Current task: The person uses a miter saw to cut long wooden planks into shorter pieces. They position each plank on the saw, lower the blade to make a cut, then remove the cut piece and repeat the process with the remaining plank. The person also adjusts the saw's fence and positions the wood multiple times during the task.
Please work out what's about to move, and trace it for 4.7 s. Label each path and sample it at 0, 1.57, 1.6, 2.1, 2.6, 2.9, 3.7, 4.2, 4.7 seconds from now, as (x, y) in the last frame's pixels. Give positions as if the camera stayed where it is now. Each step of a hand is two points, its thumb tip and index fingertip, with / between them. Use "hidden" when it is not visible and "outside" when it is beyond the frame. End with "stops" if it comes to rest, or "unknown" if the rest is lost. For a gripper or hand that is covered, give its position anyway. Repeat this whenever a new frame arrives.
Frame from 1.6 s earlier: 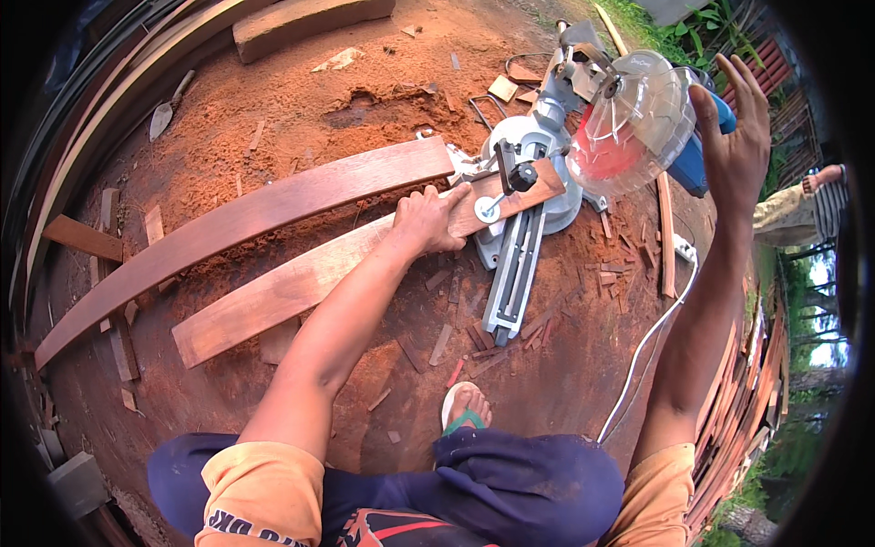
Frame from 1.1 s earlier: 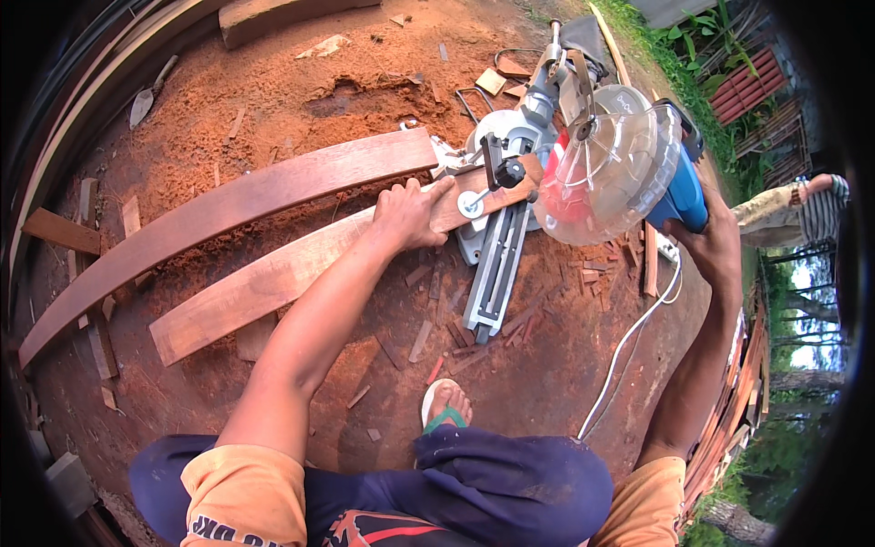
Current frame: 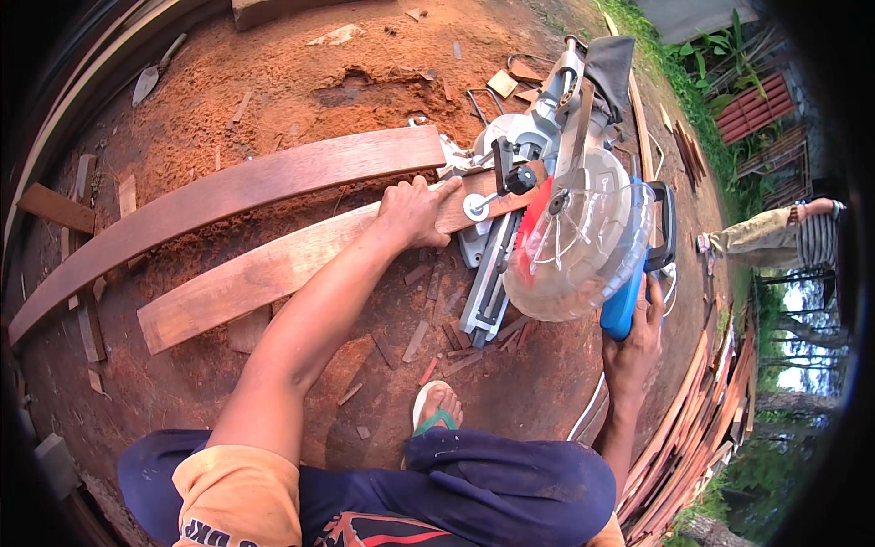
miter saw head with blue handle: (581, 235) (579, 237) (578, 239) (574, 240) (576, 235) (576, 234) (579, 231) (667, 177) (672, 172)
right hand: (617, 320)/(643, 273) (611, 324)/(636, 279) (611, 325)/(637, 280) (610, 329)/(635, 282) (612, 325)/(638, 277) (611, 324)/(638, 275) (617, 320)/(644, 272) (776, 224)/(796, 195) (514, 184)/(514, 157)

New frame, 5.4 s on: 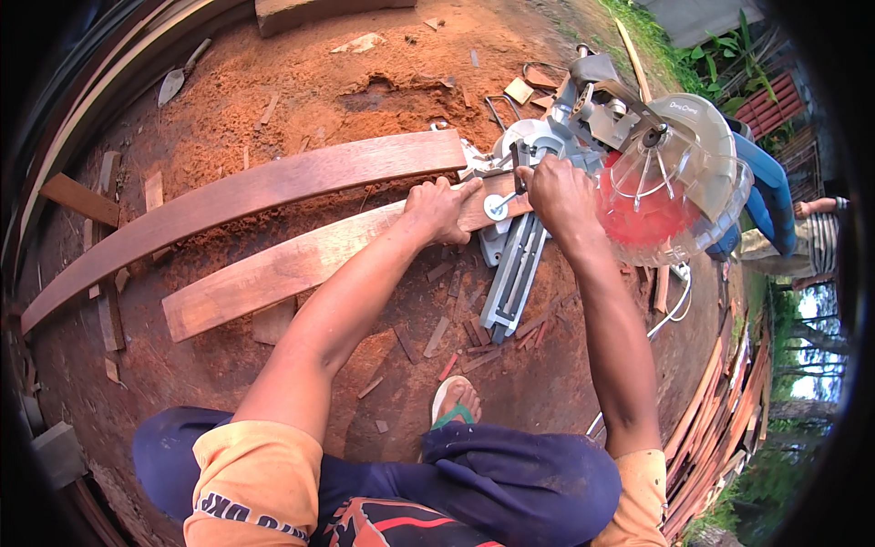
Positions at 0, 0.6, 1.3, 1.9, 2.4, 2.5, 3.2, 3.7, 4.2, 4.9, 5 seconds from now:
short reddish wooden plank: (353, 242) (355, 241) (359, 243) (356, 259) (362, 268) (366, 266) (354, 261) (347, 245) (344, 245) (318, 263) (318, 263)
hold-down clamp with black knob: (526, 178) (531, 172) (526, 180) (547, 179) (558, 178) (559, 183) (534, 179) stops
left hand: (462, 240)/(477, 182) (463, 239)/(478, 181) (460, 242)/(473, 184) (480, 243)/(490, 182) (480, 243)/(489, 184) (483, 245)/(494, 185) (465, 243)/(476, 185) (458, 245)/(472, 182) (452, 247)/(469, 181) (469, 255)/(467, 185) (477, 254)/(463, 182)
right hand: (518, 172)/(546, 180) (519, 168)/(543, 170) (525, 196)/(530, 166) (559, 191)/(559, 170) (552, 166)/(579, 196) (551, 178)/(586, 192) (540, 182)/(543, 191) (817, 150)/(807, 126) (796, 245)/(812, 180) (327, 330)/(314, 307) (336, 298)/(323, 280)

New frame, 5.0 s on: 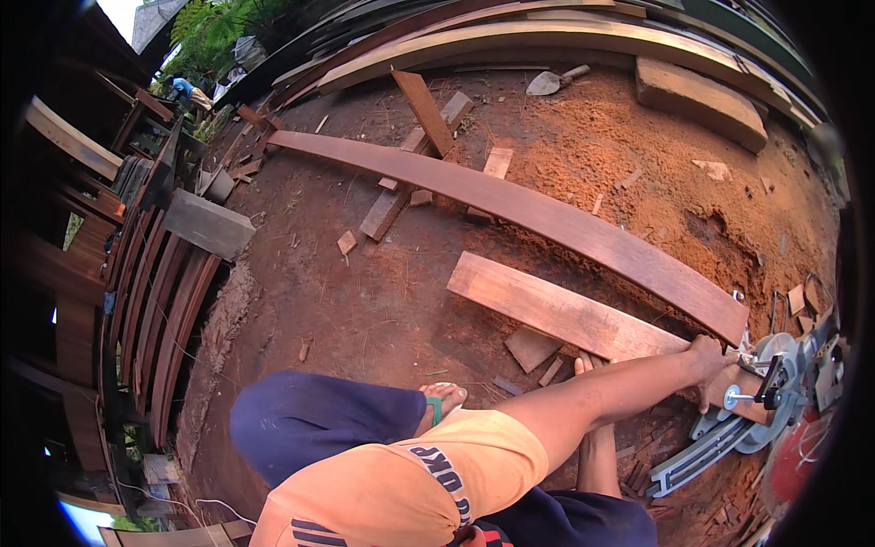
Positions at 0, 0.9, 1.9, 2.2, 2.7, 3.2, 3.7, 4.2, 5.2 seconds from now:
short reddish wooden plank: (602, 330) (639, 340) stops
left hand: (697, 417)/(728, 352) (576, 312)/(559, 290) (582, 304)/(556, 291) (580, 301)/(552, 288) (582, 306)/(554, 295) (583, 306)/(554, 293) (585, 306)/(556, 290) stops
right hand: (599, 368)/(598, 346) (678, 426)/(688, 417) unknown

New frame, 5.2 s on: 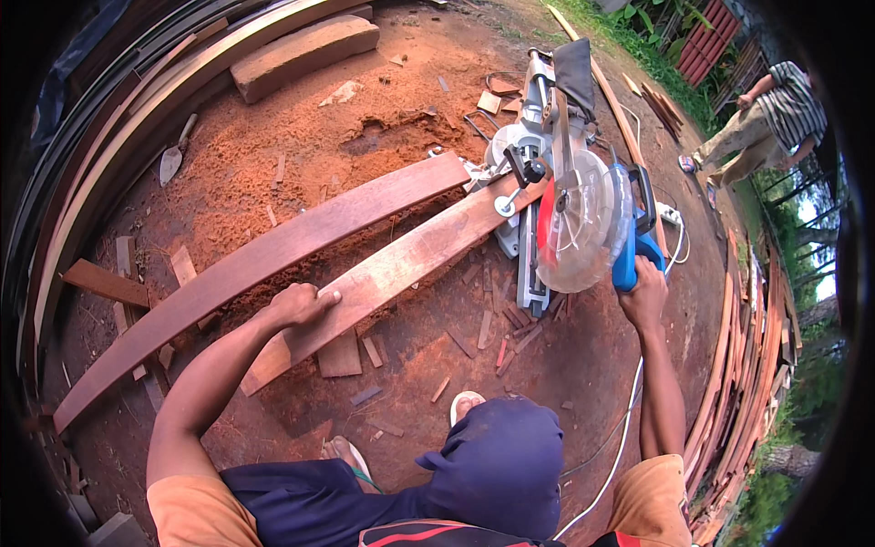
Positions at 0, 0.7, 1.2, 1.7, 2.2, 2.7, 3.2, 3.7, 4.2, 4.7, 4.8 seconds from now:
miter saw head with blue handle: (588, 220) (584, 210) (584, 201) (584, 190) (583, 179) (582, 168) (580, 155) (599, 128) (623, 101) stops
right hand: (622, 280)/(629, 261) (620, 270)/(628, 249) (619, 257)/(627, 237) (617, 241)/(626, 222) (617, 227)/(624, 212) (615, 214)/(621, 203) (612, 198)/(618, 186) (638, 149)/(650, 127) (555, 251)/(556, 247) (518, 167)/(535, 171) (518, 168)/(533, 169)

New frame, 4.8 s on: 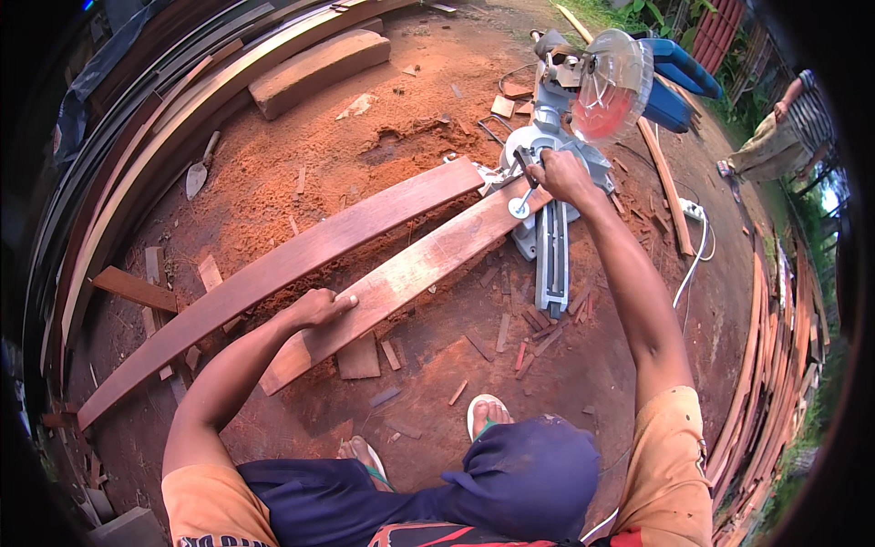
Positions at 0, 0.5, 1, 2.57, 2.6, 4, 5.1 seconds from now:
short reddish wooden plank: (413, 269) (414, 270) (434, 266) (429, 264) (428, 265) (466, 335) (466, 335)
hold-down clamp with black knob: (535, 172) (535, 170) (541, 168) (538, 175) (542, 173) (498, 154) (498, 154)
left hand: (356, 298)/(333, 310) (368, 343)/(343, 290) (348, 353)/(345, 281) (339, 355)/(336, 287) (340, 355)/(338, 287) (488, 488)/(537, 477) (583, 482)/(603, 463)
right hand: (531, 169)/(546, 169) (528, 174)/(544, 175) (534, 188)/(547, 175) (546, 195)/(540, 197) (549, 196)/(540, 201) (640, 474)/(662, 477) (602, 504)/(611, 493)

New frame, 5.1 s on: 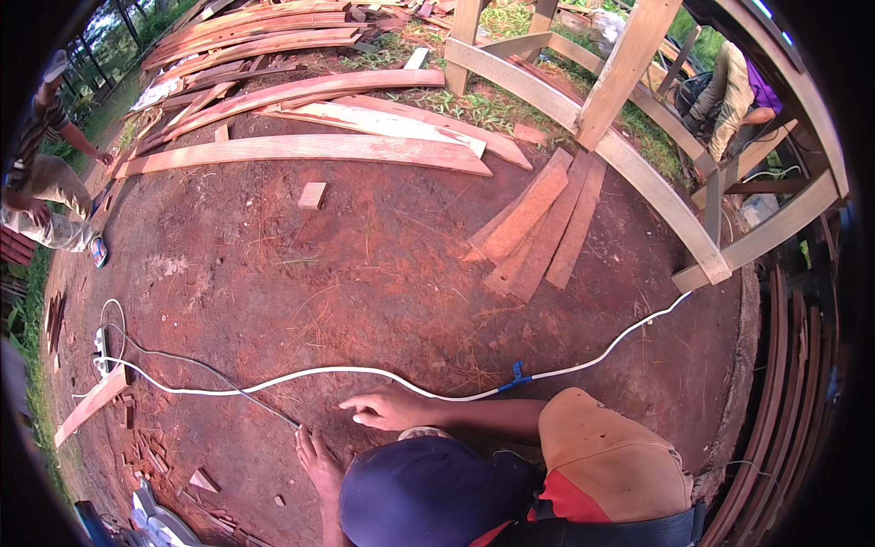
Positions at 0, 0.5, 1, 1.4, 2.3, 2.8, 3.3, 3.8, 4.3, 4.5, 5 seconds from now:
long reddish wooden plank: (304, 148) (304, 148) (304, 148) (304, 148) (304, 148) (242, 141) (203, 262) (165, 374) (137, 452) (203, 534) (330, 468)
left hand: (347, 446)/(317, 427) (338, 389)/(319, 384) outside outside (268, 419)/(282, 427) (255, 446)/(267, 449) (292, 355)/(295, 352) (225, 458)/(243, 458) outside outside outside
right hand: (357, 421)/(342, 406) (345, 412)/(335, 404) (214, 522)/(197, 515) (279, 402)/(259, 385) (416, 201)/(419, 144) (415, 180)/(414, 139) (355, 347)/(363, 302) (294, 492)/(281, 469) (284, 506)/(279, 501) (201, 526)/(216, 507) (116, 415)/(129, 414)

